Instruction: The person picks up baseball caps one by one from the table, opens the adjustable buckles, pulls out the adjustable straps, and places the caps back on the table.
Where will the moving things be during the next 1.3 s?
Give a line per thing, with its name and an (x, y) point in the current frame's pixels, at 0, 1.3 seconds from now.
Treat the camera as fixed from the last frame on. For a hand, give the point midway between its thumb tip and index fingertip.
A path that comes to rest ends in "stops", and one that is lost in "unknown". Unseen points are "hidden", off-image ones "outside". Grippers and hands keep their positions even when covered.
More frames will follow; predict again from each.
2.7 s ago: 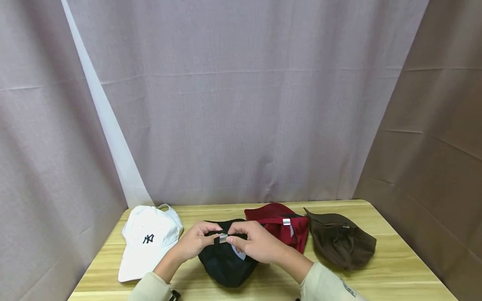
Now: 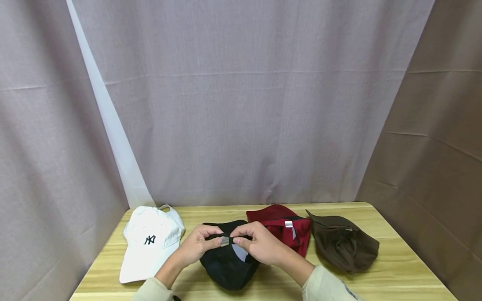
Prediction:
left hand: (232, 240) (213, 240)
right hand: (239, 241) (250, 232)

